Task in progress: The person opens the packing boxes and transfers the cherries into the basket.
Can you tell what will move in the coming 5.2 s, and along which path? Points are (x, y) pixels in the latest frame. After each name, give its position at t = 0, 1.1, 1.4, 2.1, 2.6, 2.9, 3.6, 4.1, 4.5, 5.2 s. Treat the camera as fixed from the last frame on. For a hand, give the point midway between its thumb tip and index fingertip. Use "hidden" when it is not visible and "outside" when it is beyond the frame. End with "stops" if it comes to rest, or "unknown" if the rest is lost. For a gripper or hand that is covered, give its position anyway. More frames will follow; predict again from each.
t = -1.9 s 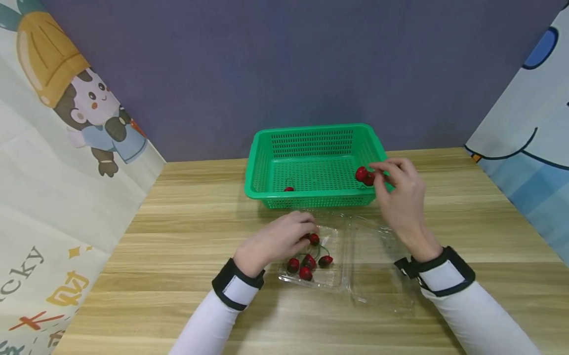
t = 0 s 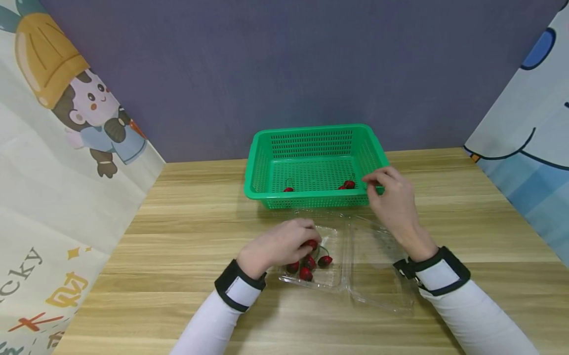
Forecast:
pair of red cherries: (310, 244) (313, 237) (313, 235) (312, 225) (314, 218) (315, 215) (304, 195) (292, 186) (286, 184) (277, 184)
left hand: (318, 249) (319, 240) (318, 237) (317, 227) (318, 221) (318, 218) (306, 197) (294, 187) (288, 185) (278, 184)
right hand: (371, 183) (366, 185) (360, 190) (343, 212) (336, 234) (330, 244) (328, 252) (327, 258) (326, 262) (327, 265)

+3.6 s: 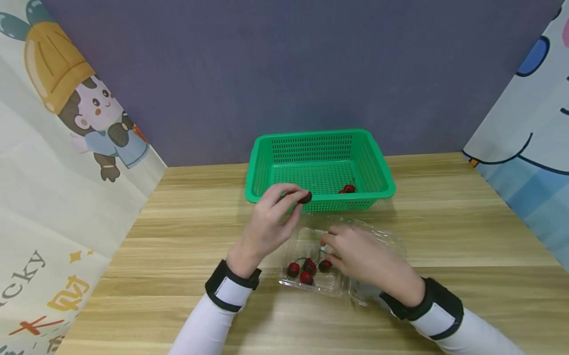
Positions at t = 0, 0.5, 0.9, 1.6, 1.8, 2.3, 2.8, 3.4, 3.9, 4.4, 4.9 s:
pair of red cherries: (305, 198) (293, 189) (287, 187) (278, 188) (279, 191) stops
pair of red cherries: (317, 265) (317, 265) (317, 265) (317, 265) (318, 264) (317, 264) (318, 259) (320, 247) (324, 234) (328, 214) (334, 198)
left hand: (307, 200) (294, 191) (289, 188) (279, 187) (278, 187) (280, 189) (287, 193) (296, 196) (301, 210) (308, 223) (318, 240)
right hand: (328, 255) (328, 260) (326, 265) (328, 268) (329, 269) (330, 267) (328, 258) (330, 247) (335, 233) (341, 214) (349, 199)

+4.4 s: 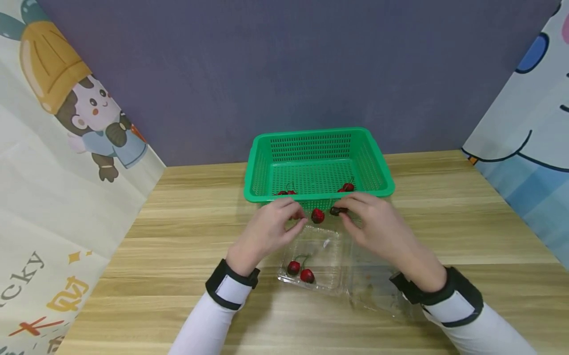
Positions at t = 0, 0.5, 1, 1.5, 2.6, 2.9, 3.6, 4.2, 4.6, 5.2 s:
pair of red cherries: (327, 213) (333, 197) (344, 186) (352, 182) (349, 189) stops
pair of red cherries: (300, 271) (300, 271) (300, 271) (305, 277) (305, 274) (307, 271) (310, 257) (311, 249) (313, 237) (301, 204)
left hand: (307, 222) (317, 240) (316, 264) (315, 279) (311, 281) (314, 276) (319, 263) (320, 255) (321, 240) (306, 207)
right hand: (340, 213) (348, 198) (360, 187) (366, 182) (370, 187) stops

